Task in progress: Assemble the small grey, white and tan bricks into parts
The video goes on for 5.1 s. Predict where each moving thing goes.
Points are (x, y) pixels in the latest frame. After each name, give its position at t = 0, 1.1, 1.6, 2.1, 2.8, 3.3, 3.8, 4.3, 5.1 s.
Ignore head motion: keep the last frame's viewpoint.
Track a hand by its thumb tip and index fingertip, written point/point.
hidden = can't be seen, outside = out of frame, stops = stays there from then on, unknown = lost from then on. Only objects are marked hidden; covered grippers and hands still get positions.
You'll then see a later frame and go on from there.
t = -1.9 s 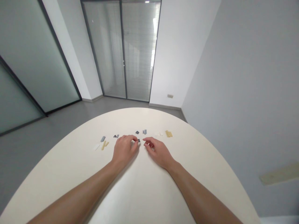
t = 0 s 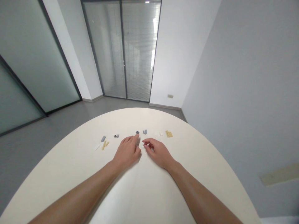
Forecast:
long grey brick plate: (103, 139) (103, 139) (105, 138) (118, 140) (139, 143) (142, 145) (143, 143) stops
left hand: (136, 147)/(140, 136) (134, 141)/(130, 132) (128, 138)/(122, 131) (135, 142)/(130, 131) (136, 148)/(141, 137) (137, 148)/(145, 139) (139, 144)/(142, 144) stops

